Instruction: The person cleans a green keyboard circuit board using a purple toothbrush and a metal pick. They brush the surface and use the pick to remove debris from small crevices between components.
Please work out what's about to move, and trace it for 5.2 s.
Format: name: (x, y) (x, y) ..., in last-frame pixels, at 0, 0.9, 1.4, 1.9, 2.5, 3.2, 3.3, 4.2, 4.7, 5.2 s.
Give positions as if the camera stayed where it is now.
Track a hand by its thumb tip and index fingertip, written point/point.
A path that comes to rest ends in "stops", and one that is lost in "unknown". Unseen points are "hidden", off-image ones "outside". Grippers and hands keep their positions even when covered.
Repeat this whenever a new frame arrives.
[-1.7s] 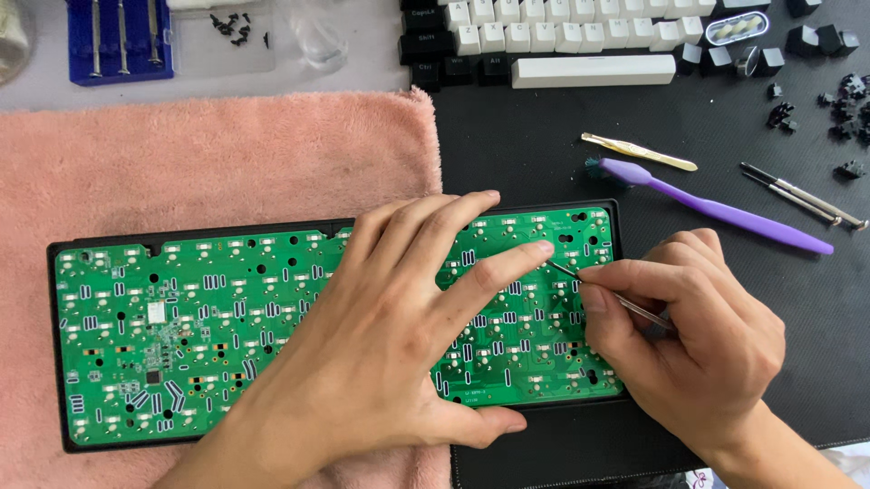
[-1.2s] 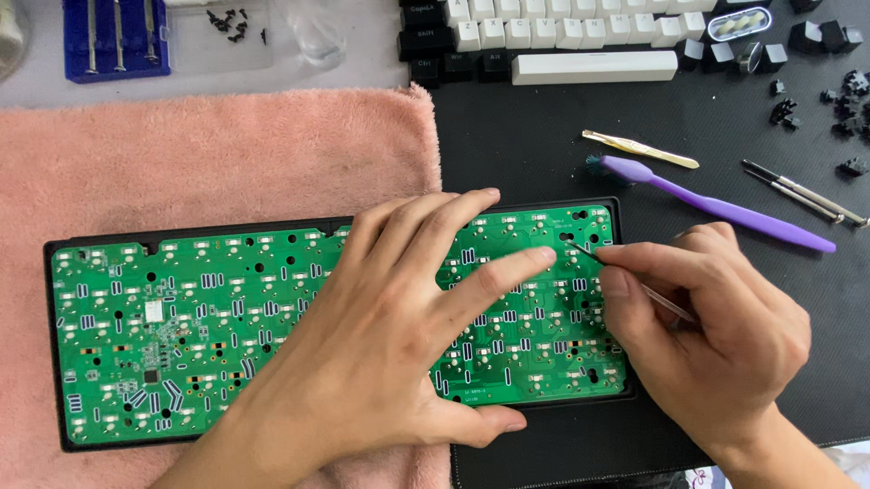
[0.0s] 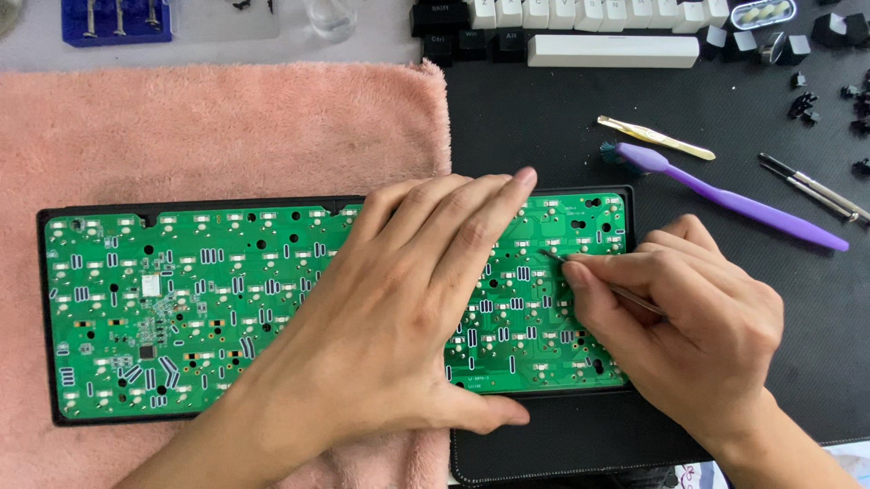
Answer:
small metal screwdriver pick: (614, 288) (623, 291) (624, 291) (623, 291) (621, 292) (622, 297) (622, 298) (634, 304) stops
right hand: (572, 260)/(593, 282) (577, 261)/(600, 285) (578, 262)/(597, 285) (576, 264)/(598, 287) (574, 266)/(599, 286) (574, 264)/(602, 293) (575, 265)/(601, 292) (590, 264)/(604, 289) (583, 265)/(608, 296) (584, 267)/(606, 298)

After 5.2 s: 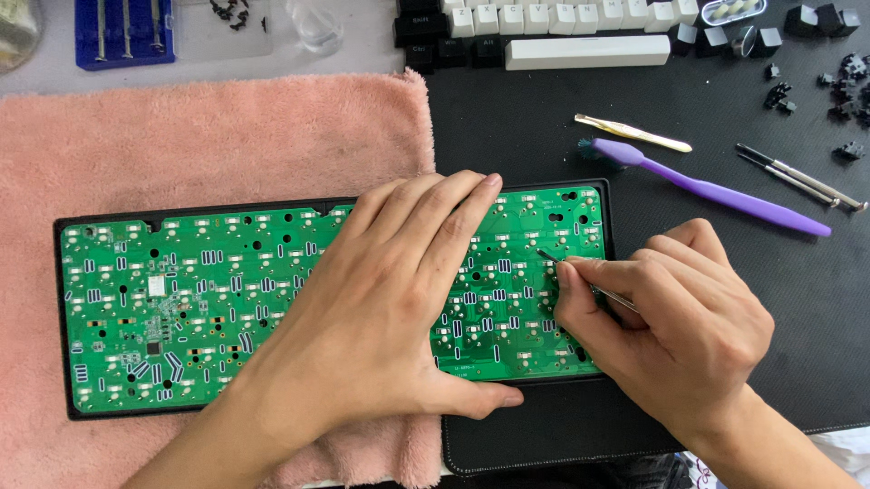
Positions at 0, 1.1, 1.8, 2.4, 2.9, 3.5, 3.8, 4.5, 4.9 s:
small metal screwdriver pick: (606, 292) (605, 295) (642, 295) (687, 443) (690, 268) (644, 256) (639, 253) (631, 260) (627, 261)
left hand: (520, 405)/(498, 179) (523, 407)/(502, 184) (521, 410)/(502, 183) (586, 445)/(574, 429) (545, 461)/(526, 394) (529, 422)/(529, 363) stops
right hand: (557, 257)/(579, 286) (568, 259)/(585, 289) (589, 263)/(602, 287) (633, 449)/(624, 432) (656, 250)/(674, 251) (627, 243)/(663, 259) (620, 243)/(665, 253) (606, 245)/(648, 260) (599, 248)/(635, 263)

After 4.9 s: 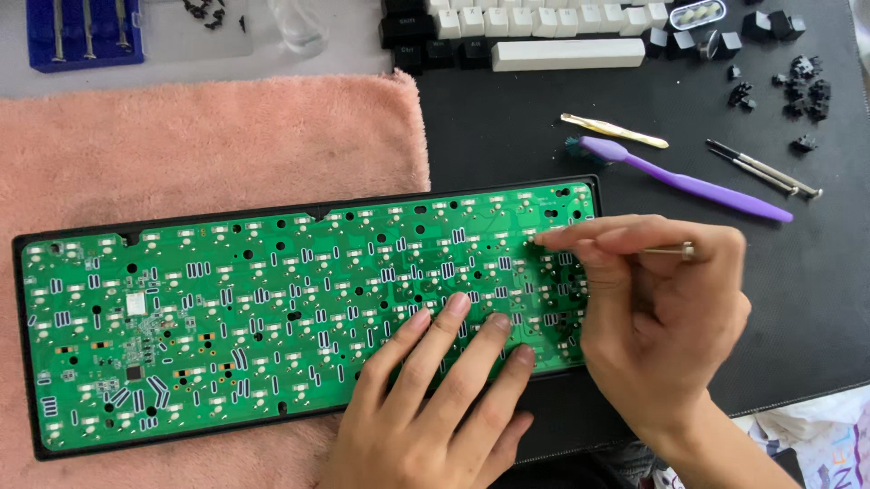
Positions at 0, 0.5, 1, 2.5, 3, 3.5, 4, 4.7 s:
small metal screwdriver pick: (620, 246) (632, 242) (632, 243) (630, 244) (639, 249) (620, 246) stops
right hand: (592, 235)/(628, 247) (610, 225)/(656, 242) (609, 225)/(653, 242) (609, 226)/(654, 241) (614, 232)/(660, 251) (596, 230)/(642, 247) stops

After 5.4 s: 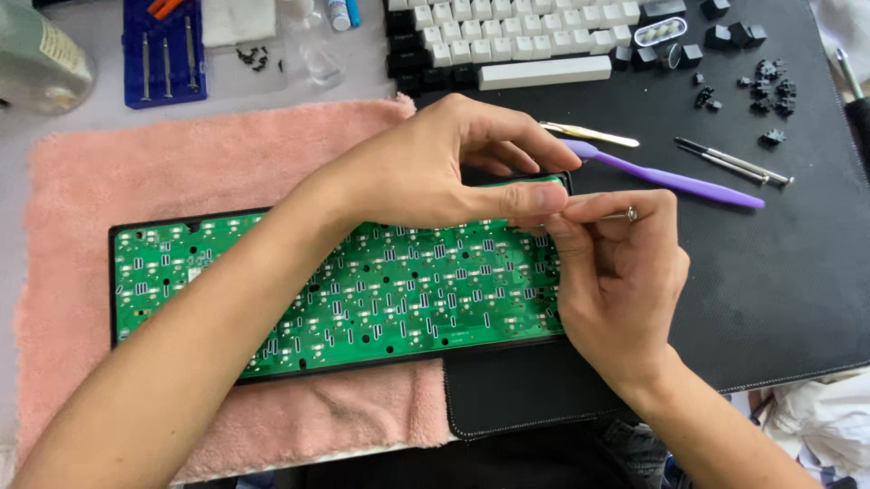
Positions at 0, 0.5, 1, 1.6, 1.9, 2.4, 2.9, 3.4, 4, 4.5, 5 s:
small metal screwdriver pick: (595, 220) (593, 219) (593, 217) (597, 218) (597, 218) (608, 213) (674, 211) (599, 226) (588, 257) (580, 290) (568, 258)
left hand: (558, 203)/(581, 173) (532, 214)/(563, 171) (527, 232)/(555, 204) (527, 233)/(549, 209) (528, 234)/(548, 209) (535, 234)/(551, 208) (495, 338)/(481, 211) (493, 362)/(480, 221) (503, 366)/(490, 224) (508, 365)/(500, 220) (505, 361)/(473, 209)
right hand: (561, 212)/(590, 214) (555, 209)/(589, 211) (552, 208)/(585, 213) (552, 211)/(587, 213) (553, 211)/(586, 213) (558, 208)/(594, 215) (670, 195)/(681, 199) (582, 193)/(602, 207) (561, 233)/(591, 233) (571, 283)/(571, 249) (556, 232)/(561, 235)

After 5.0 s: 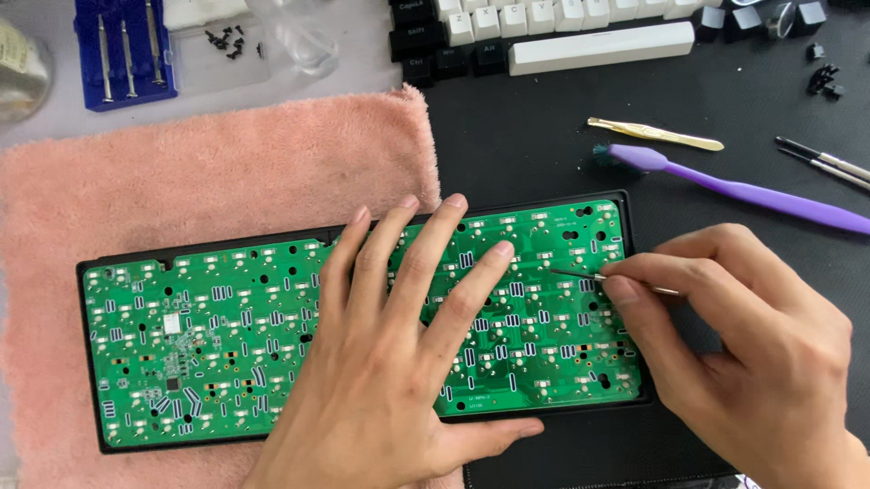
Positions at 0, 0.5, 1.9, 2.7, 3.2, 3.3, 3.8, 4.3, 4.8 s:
small metal screwdriver pick: (620, 281) (601, 278) (696, 212) (704, 259) (689, 261) stops
purple toothbrush: (734, 189) (734, 189) (734, 189) (734, 189) (748, 184) (738, 183) (697, 267) (713, 259) (742, 212)
left hand: (541, 428)/(507, 248) (543, 429)/(507, 248) (539, 428)/(543, 266) (537, 436)/(557, 287) (551, 449)/(503, 264) (548, 447)/(496, 268) (550, 441)/(496, 258) (554, 442)/(496, 259) (560, 456)/(527, 270)
right hand: (616, 274)/(622, 279) (610, 271)/(607, 274) (710, 230)/(702, 248) (726, 247)/(727, 233) (741, 201)/(752, 191) (735, 204)/(753, 189) (699, 282)/(688, 280) (710, 269)/(697, 272) (760, 204)/(759, 199)

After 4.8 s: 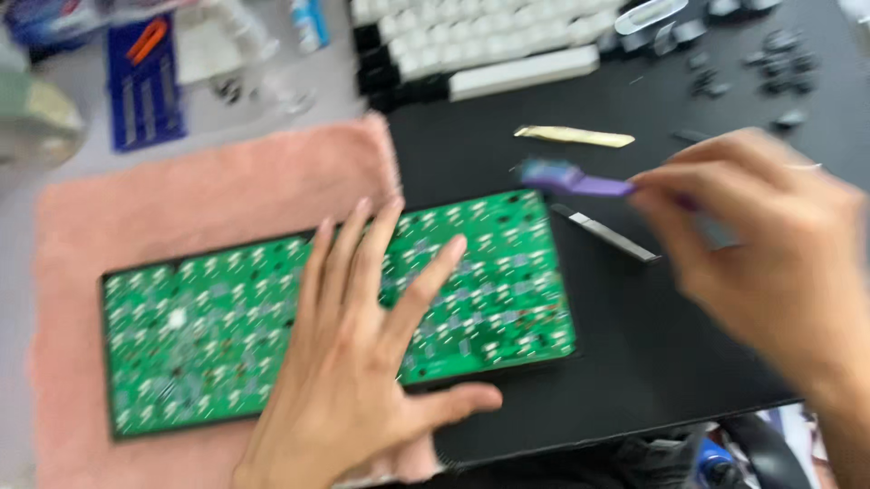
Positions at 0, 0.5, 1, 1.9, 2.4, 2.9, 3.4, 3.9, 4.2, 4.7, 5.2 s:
purple toothbrush: (646, 190) (663, 208) (640, 199) stops
gold tweezers: (575, 136) (575, 136) (575, 136) (575, 136) (575, 136) (571, 139) (603, 115) (595, 143) (579, 178) (550, 241) (549, 244)
left hand: (503, 397)/(457, 239) (520, 389)/(494, 245) (516, 393)/(487, 250) (522, 390)/(491, 241) (524, 394)/(496, 253) (510, 377)/(475, 254) (503, 379)/(466, 253) (499, 383)/(461, 256) (500, 379)/(462, 256) (498, 372)/(464, 250) (497, 372)/(464, 248)
right hand: (647, 178)/(645, 174) (669, 218)/(668, 196) (748, 167)/(752, 152) (751, 153)/(755, 140) (657, 146)/(651, 122) (587, 130)/(591, 116) (606, 116)/(609, 107) (578, 142)/(589, 143) (538, 240)/(527, 248) (510, 235)/(508, 244) (509, 239)/(506, 247)

